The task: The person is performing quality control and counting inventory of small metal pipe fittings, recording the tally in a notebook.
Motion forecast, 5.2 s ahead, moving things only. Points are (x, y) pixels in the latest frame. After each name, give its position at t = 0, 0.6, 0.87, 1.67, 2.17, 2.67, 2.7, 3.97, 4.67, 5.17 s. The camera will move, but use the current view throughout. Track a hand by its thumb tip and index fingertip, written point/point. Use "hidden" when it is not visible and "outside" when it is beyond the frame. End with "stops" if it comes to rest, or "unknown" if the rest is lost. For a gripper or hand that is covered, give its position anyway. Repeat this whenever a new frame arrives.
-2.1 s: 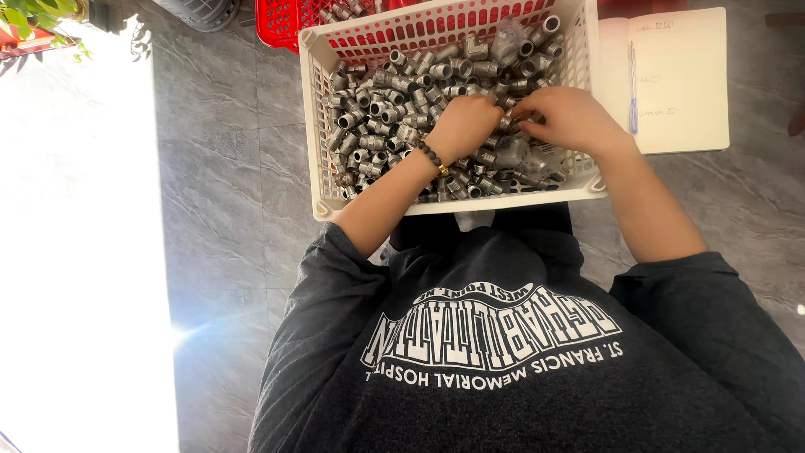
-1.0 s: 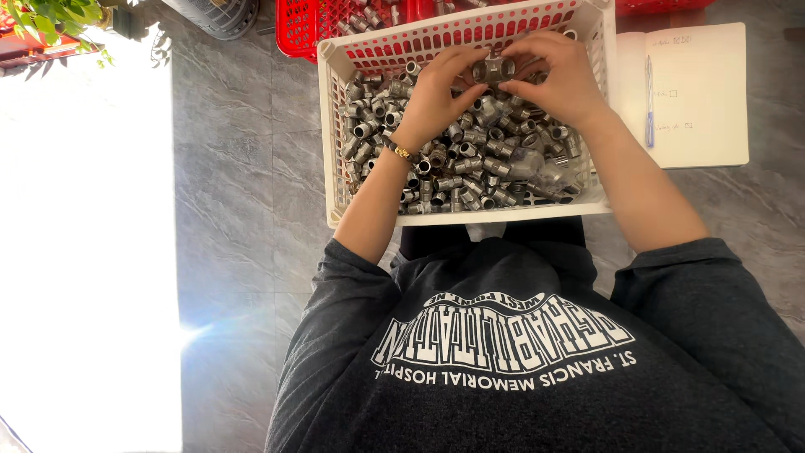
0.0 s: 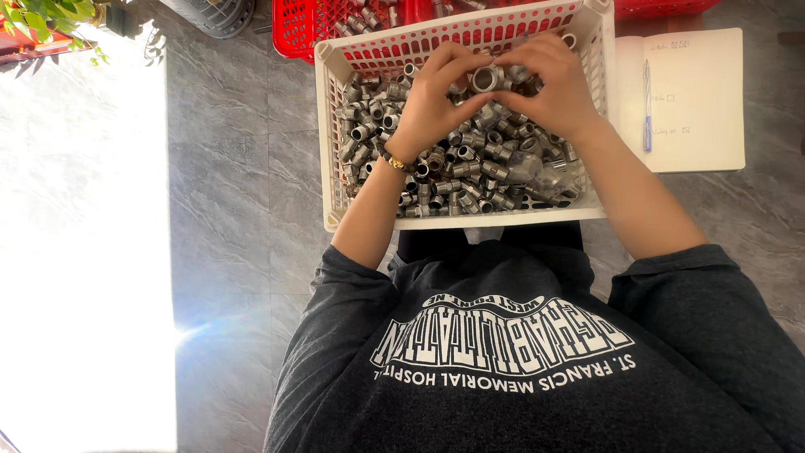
blue and white pen: (648, 107) (648, 107) (648, 107) (648, 107) (648, 107) (648, 107) (648, 107) (743, 126) (727, 122) (715, 123)
wide metal pipe fitting: (485, 79) (496, 70) (496, 78) (508, 60) hidden hidden hidden hidden hidden hidden
left hand: (493, 92)/(493, 59) (481, 85)/(485, 56) (484, 76)/(486, 88) (482, 81)/(488, 47) (478, 79)/(483, 66) (480, 87)/(488, 76) (481, 91)/(489, 80) (503, 141)/(506, 136) (501, 143)/(507, 135) (496, 135)/(496, 129)
right hand: (489, 95)/(496, 63) (497, 87)/(511, 53) (501, 73)/(502, 77) (511, 77)/(513, 45) unknown

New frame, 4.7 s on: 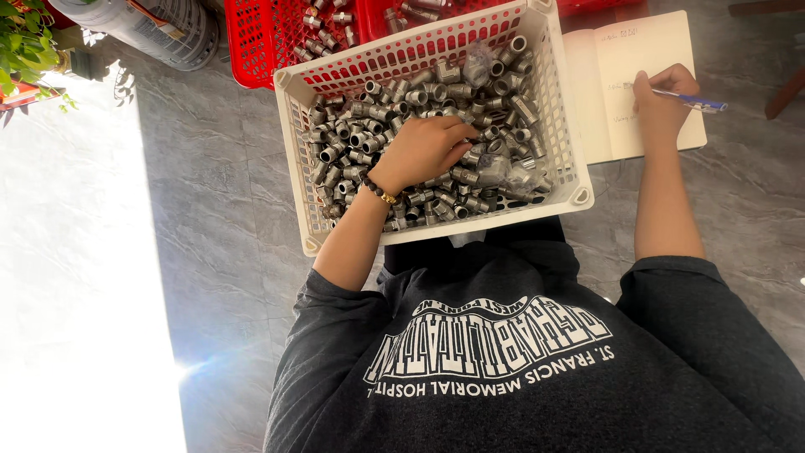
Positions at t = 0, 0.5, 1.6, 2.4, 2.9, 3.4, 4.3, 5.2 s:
blue and white pen: (684, 98) (674, 100) hidden (594, 114) stops
threaded metal pipe fitting: hidden hidden hidden (427, 82) (435, 87) (423, 75) (422, 71) (365, 5)
left hand: (469, 145)/(474, 136) (462, 137)/(463, 131) (414, 162)/(439, 150) (423, 96)/(421, 71) (419, 97)/(427, 71) (415, 91)/(413, 64) (414, 88)/(406, 59) (363, 31)/outside
right hand: (642, 74)/(652, 90) (649, 64)/(655, 80) outside (432, 99)/(425, 73) (424, 105)/(419, 74) (428, 92)/(428, 60) (430, 82)/(429, 55) (460, 45)/(462, 6)

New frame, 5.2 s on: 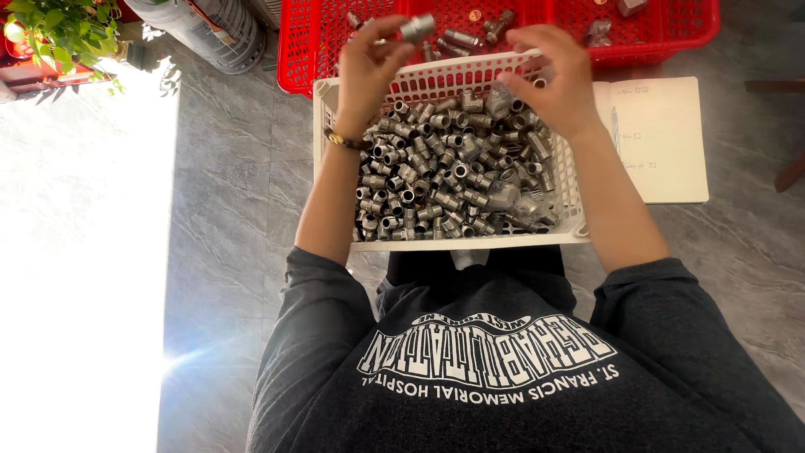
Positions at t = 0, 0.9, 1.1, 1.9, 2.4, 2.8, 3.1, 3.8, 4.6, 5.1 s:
blue and white pen: (616, 131) (615, 140) (615, 141) (692, 95) (684, 99) (681, 104) (630, 125) (601, 125) stops
left hand: (412, 50)/(405, 21) (421, 56)/(427, 45) (480, 226)/(486, 219) (482, 230)/(482, 223) (483, 228)/(483, 222) (482, 228)/(483, 221) (483, 228)/(484, 222) (451, 164)/(468, 154) (454, 110)/(456, 86) (455, 125)/(458, 101)
right hand: (499, 71)/(506, 38) (616, 137)/(614, 108) (627, 142)/(607, 120) (675, 72)/(671, 75) (660, 74)/(668, 91) (663, 72)/(672, 83) (644, 105)/(627, 89) (516, 124)/(513, 115) (465, 120)/(469, 85) (470, 125)/(470, 100)

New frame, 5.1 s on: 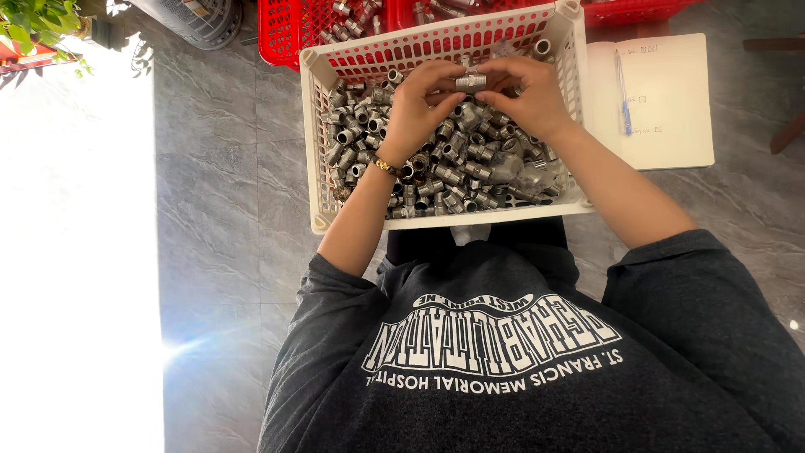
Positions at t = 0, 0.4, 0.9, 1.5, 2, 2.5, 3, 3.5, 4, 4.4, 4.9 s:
blue and white pen: (623, 93) (623, 93) (623, 93) (623, 93) (623, 93) (623, 93) (623, 93) (623, 93) (623, 93) (623, 93) (631, 61)
left hand: (461, 97)/(464, 70) (462, 96)/(464, 72) (463, 105)/(476, 80) (467, 96)/(468, 73) (477, 104)/(481, 71) (460, 96)/(469, 69) (457, 86)/(461, 70) (458, 83)/(461, 76) (459, 87)/(461, 59) outside (340, 21)/(343, 12)
right hand: (477, 96)/(477, 69) (478, 93)/(477, 70) (466, 108)/(464, 84) (477, 97)/(473, 73) (478, 107)/(467, 92) (483, 90)/(482, 71) (483, 79)/(479, 67) (480, 77)/(475, 75) (488, 82)/(486, 57) (623, 71)/(630, 59) (613, 95)/(623, 94)

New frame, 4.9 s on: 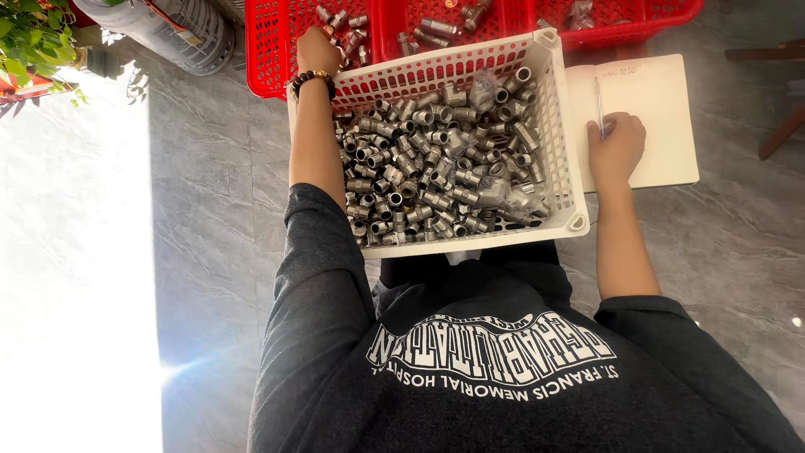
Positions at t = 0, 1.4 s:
blue and white pen: (600, 111) (692, 96)
left hand: (324, 57)/(326, 49) (494, 251)/(493, 245)
right hand: (594, 122)/(604, 121) (659, 56)/(678, 69)

